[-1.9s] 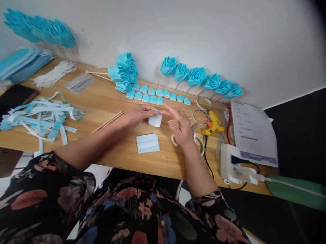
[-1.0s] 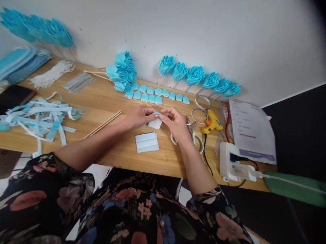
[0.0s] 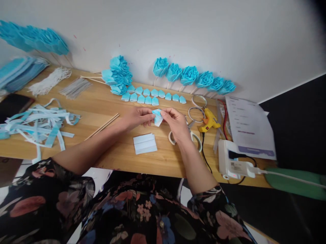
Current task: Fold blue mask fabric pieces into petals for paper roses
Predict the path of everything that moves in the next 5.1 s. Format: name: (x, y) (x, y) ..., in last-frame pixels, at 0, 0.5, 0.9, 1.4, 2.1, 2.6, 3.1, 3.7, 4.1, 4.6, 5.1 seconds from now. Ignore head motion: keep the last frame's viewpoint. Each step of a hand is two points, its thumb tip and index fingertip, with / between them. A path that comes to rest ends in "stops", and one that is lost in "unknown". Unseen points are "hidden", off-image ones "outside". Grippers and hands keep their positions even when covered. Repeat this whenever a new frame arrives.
blue mask fabric petal piece: (157, 117) (156, 118) (155, 119) (155, 118) (150, 106) (149, 104) (151, 104) (153, 105) (154, 106) stops
left hand: (158, 117)/(153, 121) (158, 118)/(151, 121) (157, 118)/(152, 121) (159, 119)/(153, 121) (152, 106)/(147, 109) (150, 105)/(147, 108) (152, 108)/(148, 111) (154, 110)/(149, 114) stops
right hand: (160, 111)/(160, 113) (158, 113)/(158, 114) (157, 113)/(157, 114) (156, 114)/(156, 112) (164, 117)/(155, 113) (160, 123)/(146, 119) (158, 120)/(148, 114) (160, 117)/(152, 112) (159, 117)/(154, 115) (156, 118)/(157, 117) (158, 116)/(159, 117)

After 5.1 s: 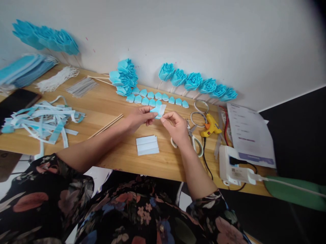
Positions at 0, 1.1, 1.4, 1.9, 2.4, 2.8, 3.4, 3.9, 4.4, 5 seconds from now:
blue mask fabric petal piece: (159, 111) (158, 112) (159, 114) (159, 117) (157, 115) (158, 115) (158, 114) (158, 116) stops
right hand: (162, 119)/(162, 119) (168, 114)/(165, 113) (165, 118)/(158, 115) (165, 119)/(159, 112) (164, 122)/(160, 106) (164, 122)/(161, 106) (172, 112)/(167, 102) (162, 115)/(161, 105) stops

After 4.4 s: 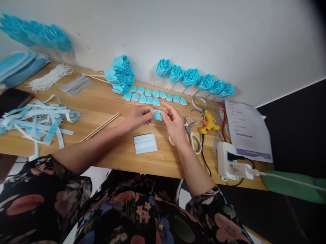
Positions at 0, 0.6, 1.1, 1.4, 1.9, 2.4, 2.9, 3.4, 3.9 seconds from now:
left hand: (159, 113)/(152, 119) (158, 118)/(153, 119) (155, 115)/(151, 117) (154, 115)/(150, 117) (155, 115)/(150, 117) (155, 114)/(152, 116) (159, 115)/(153, 119) (159, 120)/(151, 121) (160, 120)/(153, 121)
right hand: (162, 112)/(161, 102) (159, 113)/(160, 103) (165, 112)/(162, 112) (163, 114)/(159, 115) (160, 116)/(155, 115) (163, 113)/(158, 108) (160, 115)/(159, 104) stops

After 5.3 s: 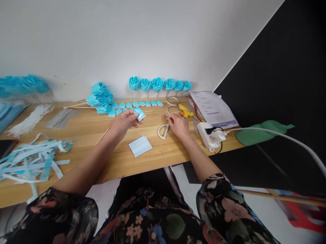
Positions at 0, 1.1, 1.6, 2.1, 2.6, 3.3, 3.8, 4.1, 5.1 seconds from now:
blue mask fabric petal piece: (139, 114) (137, 122) (141, 126) (143, 123) (142, 121) (141, 122) (141, 126) (140, 126) (136, 122)
left hand: (141, 114)/(138, 116) (139, 119)/(139, 121) (143, 126)/(140, 115) (147, 129)/(144, 134) (142, 124)/(139, 129) (141, 126)/(138, 130) (141, 129)/(139, 133) (141, 129)/(139, 133) (136, 125)/(135, 129)
right hand: (170, 119)/(168, 120) (148, 126)/(146, 127) (151, 115)/(145, 111) (146, 115)/(145, 110) (146, 115)/(144, 113) (150, 114)/(147, 116) (144, 122)/(140, 122) (143, 123)/(139, 123) (142, 126)/(136, 124)

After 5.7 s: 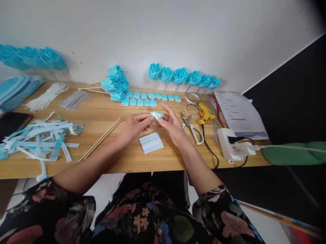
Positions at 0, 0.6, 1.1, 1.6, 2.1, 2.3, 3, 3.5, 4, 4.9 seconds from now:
blue mask fabric petal piece: (157, 116) (159, 113) (156, 114) (157, 124) (156, 119) (157, 119) (158, 119) (154, 116) stops
left hand: (156, 118)/(151, 126) (156, 120)/(154, 125) (153, 115)/(151, 120) (159, 126)/(154, 129) (158, 122)/(153, 125) (159, 121)/(155, 125) (159, 120)/(157, 124) (154, 117)/(152, 122) stops
right hand: (158, 118)/(160, 103) (158, 120)/(160, 104) (158, 121)/(158, 104) (157, 119)/(155, 109) unknown

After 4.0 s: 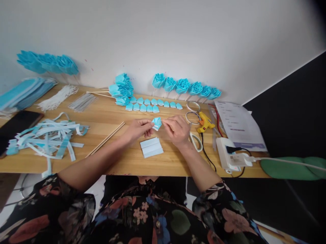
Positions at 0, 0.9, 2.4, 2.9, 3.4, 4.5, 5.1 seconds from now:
right hand: (164, 123)/(160, 121) (162, 124)/(158, 124) (158, 126)/(157, 114) (160, 125)/(157, 115) (158, 125)/(156, 115) (159, 124)/(157, 113) (161, 123)/(159, 113)

